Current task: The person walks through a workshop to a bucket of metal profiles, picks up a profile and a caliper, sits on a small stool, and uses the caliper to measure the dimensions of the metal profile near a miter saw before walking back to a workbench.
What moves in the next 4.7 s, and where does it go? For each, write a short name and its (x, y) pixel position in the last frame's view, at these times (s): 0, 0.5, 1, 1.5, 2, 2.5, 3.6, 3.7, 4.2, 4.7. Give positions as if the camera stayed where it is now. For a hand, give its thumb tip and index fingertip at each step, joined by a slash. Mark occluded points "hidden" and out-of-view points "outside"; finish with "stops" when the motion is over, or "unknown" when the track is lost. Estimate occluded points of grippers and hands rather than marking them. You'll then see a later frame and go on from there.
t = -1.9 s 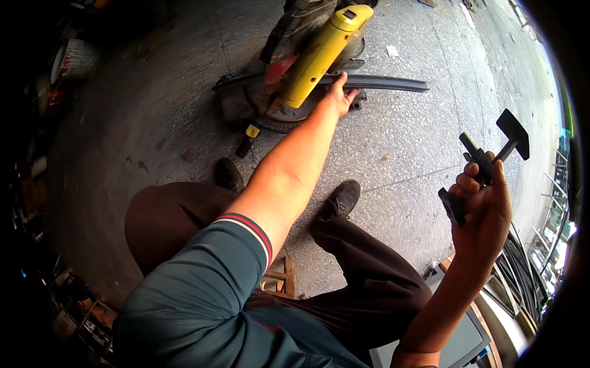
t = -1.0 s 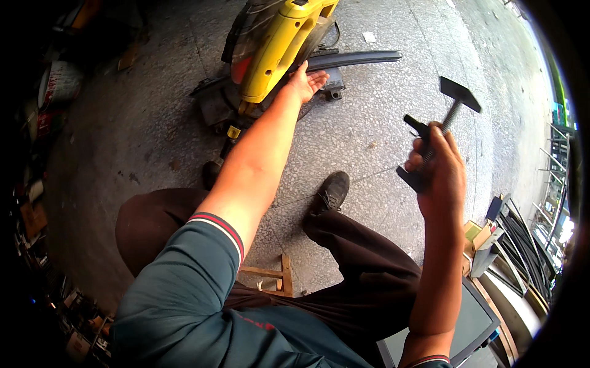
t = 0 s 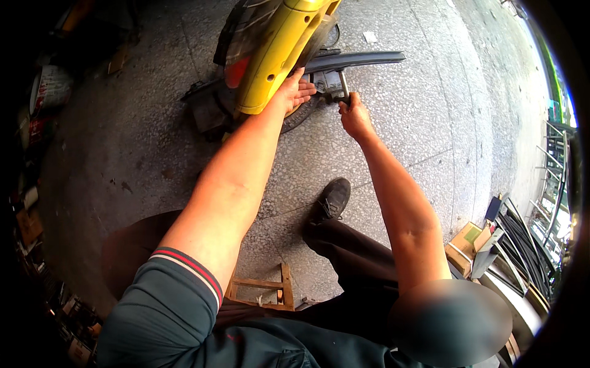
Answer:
left hand: (303, 66)/(307, 82) (298, 64)/(315, 77) (295, 63)/(317, 69) (295, 64)/(313, 65) (294, 63)/(313, 62) (293, 64)/(311, 64) (316, 82)/(320, 62) (317, 83)/(321, 62) (316, 86)/(320, 62) (315, 89)/(316, 64)
right hand: (341, 104)/(347, 100) (338, 101)/(347, 99) (338, 102)/(347, 99) (339, 99)/(348, 97) (339, 99)/(348, 97) (338, 98)/(344, 96) (349, 119)/(353, 114) (354, 119)/(353, 115) (362, 117)/(350, 121) (355, 116)/(346, 118)

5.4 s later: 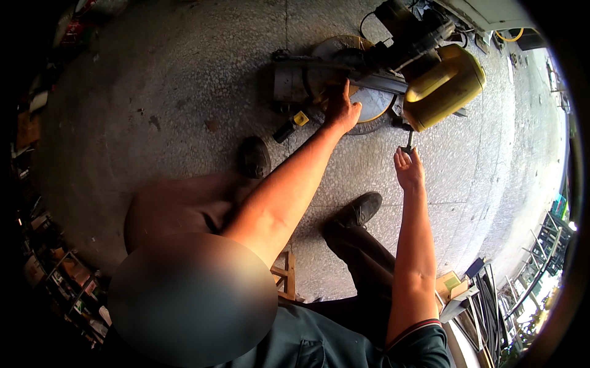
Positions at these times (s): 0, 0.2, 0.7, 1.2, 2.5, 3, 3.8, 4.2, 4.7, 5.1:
left hand: (358, 103)/(345, 79) (359, 104)/(347, 79) (358, 102)/(345, 75) (360, 103)/(352, 79) (369, 88)/(359, 82) (363, 86)/(358, 82) stops
right hand: (416, 149)/(407, 148) (416, 150)/(407, 149) (406, 147)/(412, 148) (403, 146)/(410, 147) (405, 147)/(409, 145) (405, 147)/(409, 145) (400, 145)/(411, 147) (398, 145)/(408, 147) (398, 146)/(409, 149) (398, 150)/(413, 149)

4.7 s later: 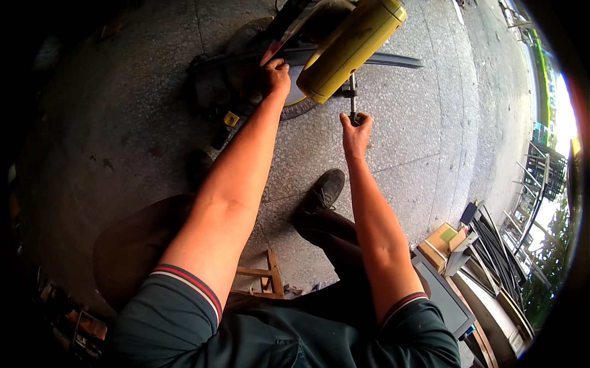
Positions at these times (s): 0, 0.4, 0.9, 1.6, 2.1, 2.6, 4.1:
right hand: (344, 116)/(357, 116) (345, 120)/(361, 115) (343, 118)/(360, 110) (340, 118)/(361, 109) (382, 66)/(375, 71) (370, 54)/(362, 50) (373, 67)/(363, 67)

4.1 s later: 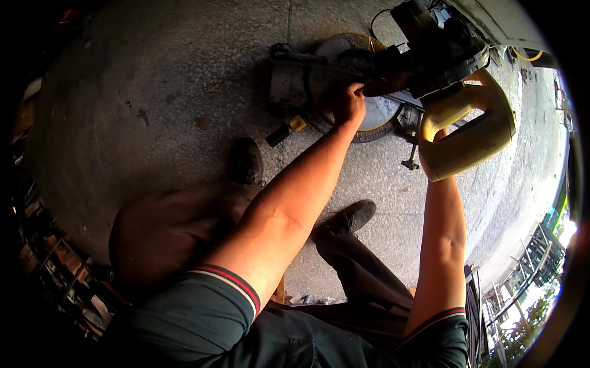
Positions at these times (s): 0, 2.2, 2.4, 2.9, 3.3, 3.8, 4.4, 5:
left hand: (361, 89)/(361, 86) (182, 307)/(177, 296) (161, 301)/(153, 279) (173, 340)/(168, 325) (116, 320)/(117, 312) (133, 323)/(137, 323) (80, 279)/(83, 278) (41, 247)/(42, 246)
right hand: (439, 120)/(429, 116) (366, 345)/(376, 340) (380, 317)/(384, 307) (317, 344)/(330, 326) unknown

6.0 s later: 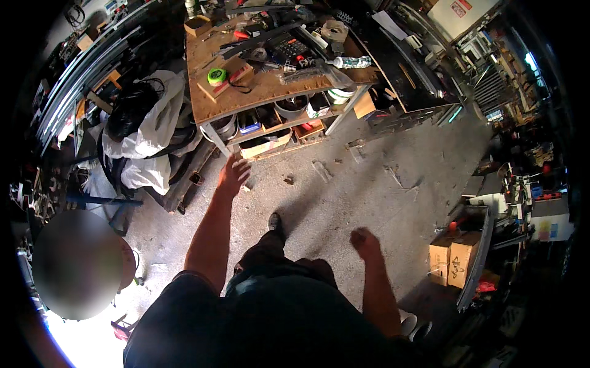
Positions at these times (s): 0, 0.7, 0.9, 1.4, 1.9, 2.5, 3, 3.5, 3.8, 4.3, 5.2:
cluttered wooden-top rolling workbench: (272, 69) (270, 70) (266, 67) (254, 61) (259, 63) (263, 66) (267, 74) (272, 92) (271, 94) (265, 104) (271, 123)
left hand: (231, 155)/(240, 158) (232, 107)/(239, 101) (227, 109)/(233, 103) (230, 106)/(237, 100) (235, 110)/(241, 106) (230, 107)/(236, 101) (243, 128)/(249, 121) (254, 165)/(256, 156) (255, 179)/(261, 170) (255, 202)/(262, 192) (204, 261)/(211, 262)
right hand: (360, 231)/(357, 232) (349, 84)/(341, 90) (343, 79)/(329, 77) (344, 78)/(329, 76) (349, 78)/(333, 77) (345, 74)/(330, 73) (357, 90)/(342, 89) (369, 117)/(354, 117) (372, 131)/(358, 130) (377, 152)/(362, 152) (385, 166)/(370, 167)

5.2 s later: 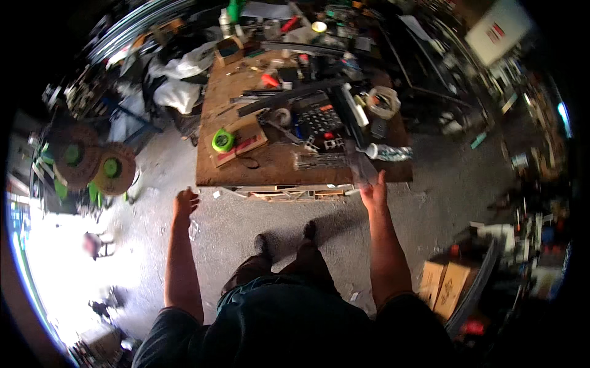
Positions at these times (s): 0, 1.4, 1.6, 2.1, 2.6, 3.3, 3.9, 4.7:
cluttered wooden-top rolling workbench: (302, 110) (312, 127) (329, 133) (359, 137) (331, 118) (331, 118) (331, 118) hidden
left hand: (188, 187)/(194, 193) (221, 190)/(235, 200) (253, 201)/(264, 206) (303, 258)/(310, 252) (151, 170)/(152, 172) (151, 157)/(152, 161) (170, 74)/(171, 76) (195, 46)/(194, 47)
right hand: (384, 171)/(369, 166) (412, 170)/(396, 167) (441, 186)/(432, 189) (426, 208)/(428, 206) (292, 117)/(289, 121) (162, 58)/(165, 59) (194, 26)/(199, 27) (246, 23)/(246, 26)

